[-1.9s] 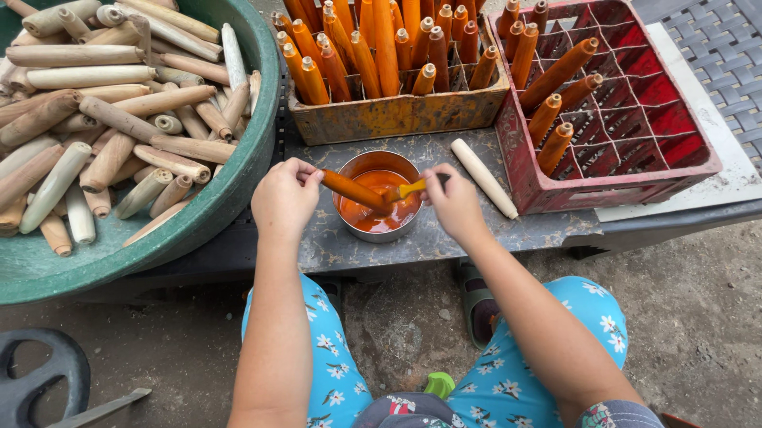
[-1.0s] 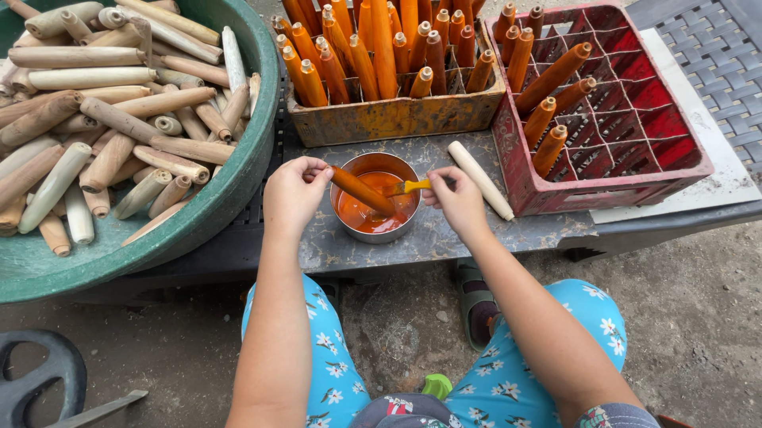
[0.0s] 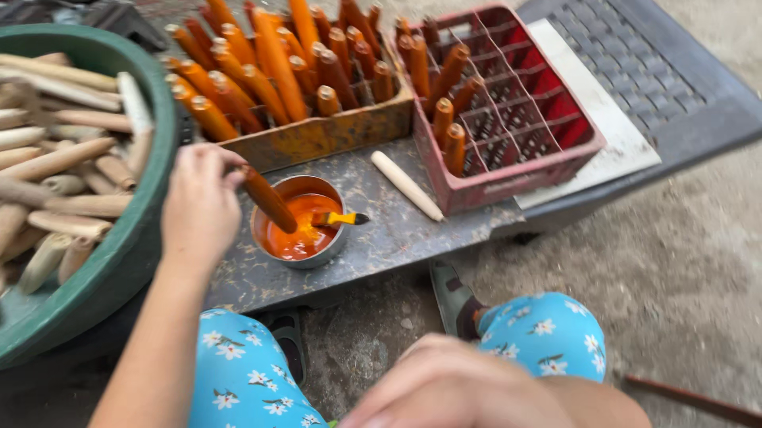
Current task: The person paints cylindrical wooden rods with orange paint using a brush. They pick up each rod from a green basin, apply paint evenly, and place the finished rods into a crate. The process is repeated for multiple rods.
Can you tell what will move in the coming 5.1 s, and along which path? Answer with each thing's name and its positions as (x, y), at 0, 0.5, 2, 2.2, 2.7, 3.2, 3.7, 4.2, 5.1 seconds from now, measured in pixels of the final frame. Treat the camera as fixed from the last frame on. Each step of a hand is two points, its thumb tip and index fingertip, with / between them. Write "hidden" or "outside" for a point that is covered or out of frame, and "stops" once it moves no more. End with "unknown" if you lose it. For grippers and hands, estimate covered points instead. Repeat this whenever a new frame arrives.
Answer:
orange painted wooden rod: (268, 199) (328, 93) hidden hidden hidden (418, 47) stops
tapered wooden rod: (407, 185) (407, 185) (407, 185) (407, 185) (417, 173) (407, 181) (403, 154) (318, 180) (256, 212)
yellow-handled paintbrush: (339, 219) (339, 219) (339, 219) (339, 219) (339, 219) (339, 219) (339, 219) (339, 219) (314, 192)
left hand: (238, 177)/(235, 169) (284, 53)/(280, 41) (436, 14)/(436, 4) (424, 20)/(433, 10) (217, 101)/(217, 86) (110, 205)/(112, 192) (284, 210)/(282, 189) (269, 218)/(266, 197) (209, 218)/(195, 200)

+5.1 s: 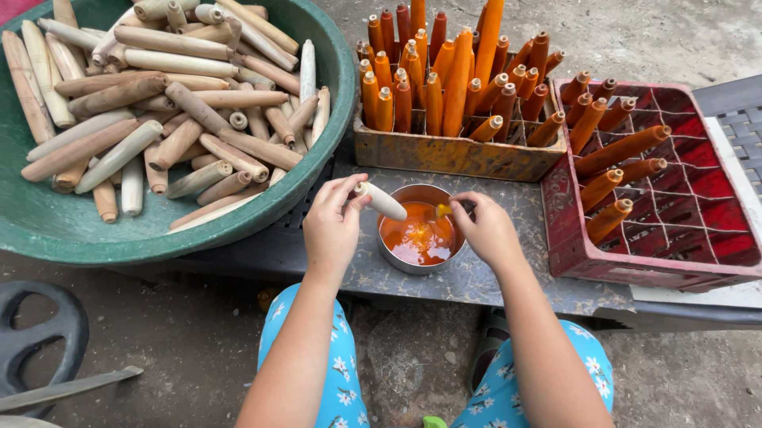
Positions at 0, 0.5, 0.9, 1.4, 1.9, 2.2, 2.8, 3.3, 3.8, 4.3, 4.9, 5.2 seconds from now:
tapered wooden rod: (381, 201) (374, 192) (402, 210) (406, 211) (395, 211) (381, 189) (394, 212) (401, 218) (396, 217) (409, 219) stops
yellow-handled paintbrush: (448, 209) (408, 241) (481, 213) (463, 223) (460, 215) (424, 235) (446, 244) (470, 213) (460, 216) (462, 224) (461, 217) (463, 225)
left hand: (368, 196)/(364, 175) (359, 190)/(353, 171) (386, 200)/(385, 183) (389, 201)/(388, 183) (379, 195)/(380, 182) (358, 188)/(358, 174) (387, 204)/(388, 191) (387, 207)/(390, 194) (381, 205)/(381, 190) (391, 207)/(392, 196) stops
right hand: (453, 210)/(455, 204) (416, 249)/(411, 239) (515, 204)/(501, 207) (480, 217)/(480, 219) (471, 214)/(471, 209) (430, 248)/(424, 236) (452, 247)/(454, 242) (503, 208)/(489, 209) (490, 211)/(477, 212) (480, 217)/(476, 219) (499, 213)/(484, 215) (482, 222)/(481, 224)

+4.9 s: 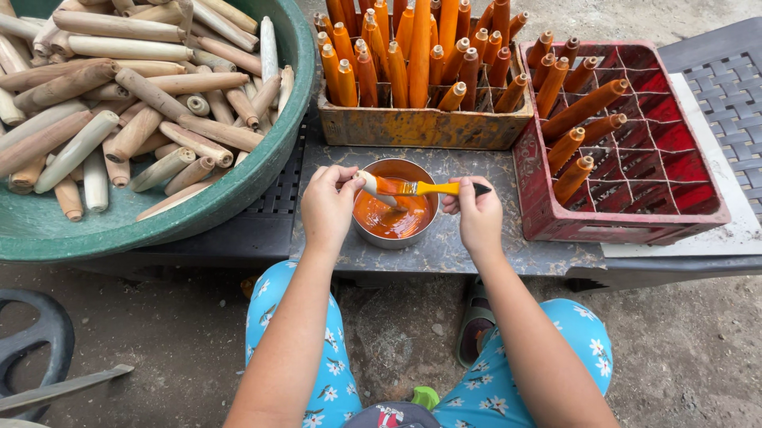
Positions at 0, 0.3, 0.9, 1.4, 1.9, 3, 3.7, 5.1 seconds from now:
tapered wooden rod: (381, 191) (385, 192) (386, 193) (383, 191) (380, 194) (369, 186) stops
left hand: (360, 179)/(355, 173) (359, 180)/(356, 173) (360, 179)/(358, 171) (360, 179)/(357, 174) (363, 175)/(355, 176) (349, 162)/(340, 165) (346, 158)/(341, 158) (341, 169)/(336, 162)
right hand: (466, 178)/(453, 181) (451, 189)/(451, 192) (482, 174)/(466, 174) (470, 175)/(457, 177) (430, 201)/(435, 198) (434, 188)/(437, 189) (443, 174)/(436, 176) (471, 170)/(454, 172)

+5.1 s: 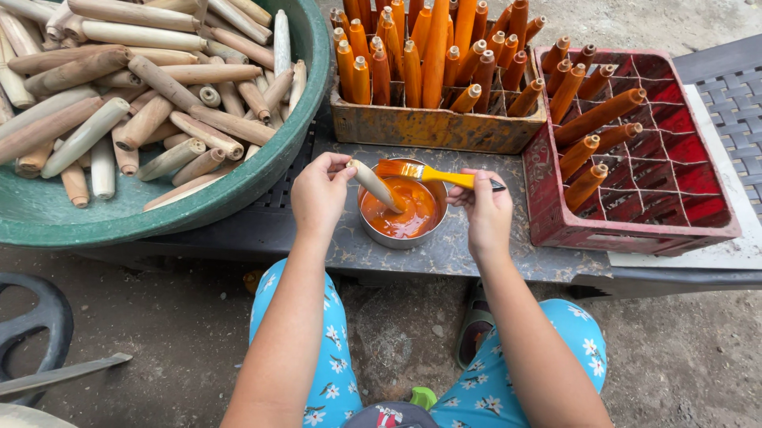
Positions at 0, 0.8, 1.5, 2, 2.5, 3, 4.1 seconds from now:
tapered wooden rod: (377, 187) (383, 189) (369, 187) (381, 191) (380, 190) (388, 192) (397, 197)
yellow-handled paintbrush: (441, 176) (441, 180) (418, 225) (465, 183) (448, 182) (454, 174) (458, 180)
left hand: (352, 167)/(347, 160) (363, 171)/(357, 168) (358, 169)/(355, 161) (363, 170)/(356, 167) (359, 167)/(356, 168) (371, 168)/(370, 166) (374, 174)/(386, 160)
right hand: (482, 174)/(465, 175) (475, 178)/(462, 180) (422, 221)/(424, 219) (505, 170)/(487, 176) (486, 172)/(471, 175) (496, 170)/(479, 174) (506, 170)/(489, 174)

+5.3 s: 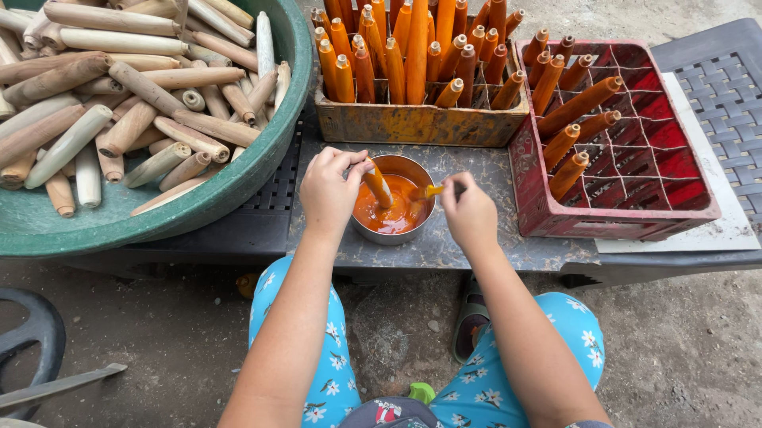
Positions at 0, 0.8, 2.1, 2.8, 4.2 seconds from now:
yellow-handled paintbrush: (435, 190) (434, 179) (431, 182) (437, 167) (437, 177)
left hand: (368, 163)/(365, 155) (351, 159)/(355, 153) (347, 160)/(352, 153) (350, 162)/(354, 154) (369, 162)/(370, 155)
right hand: (445, 183)/(446, 187) (466, 171)/(454, 174) (465, 172)/(452, 177) (471, 163)/(458, 167) (462, 172)/(459, 172)

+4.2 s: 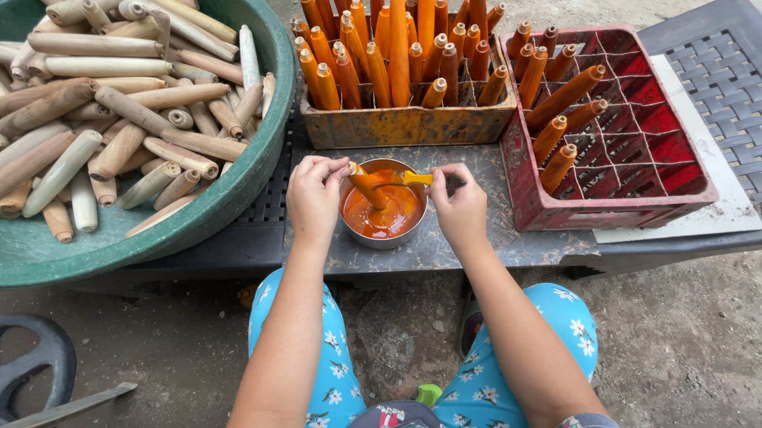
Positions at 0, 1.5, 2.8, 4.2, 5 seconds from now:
yellow-handled paintbrush: (414, 178) (407, 198) (420, 187) stops
left hand: (346, 168)/(346, 162) (345, 168)/(343, 162) (346, 166)/(338, 165) (323, 177)/(323, 152) (345, 180)/(330, 137)
right hand: (439, 172)/(436, 171) (421, 205)/(421, 196) (432, 190)/(432, 185) (445, 177)/(439, 177) (459, 172)/(446, 175)

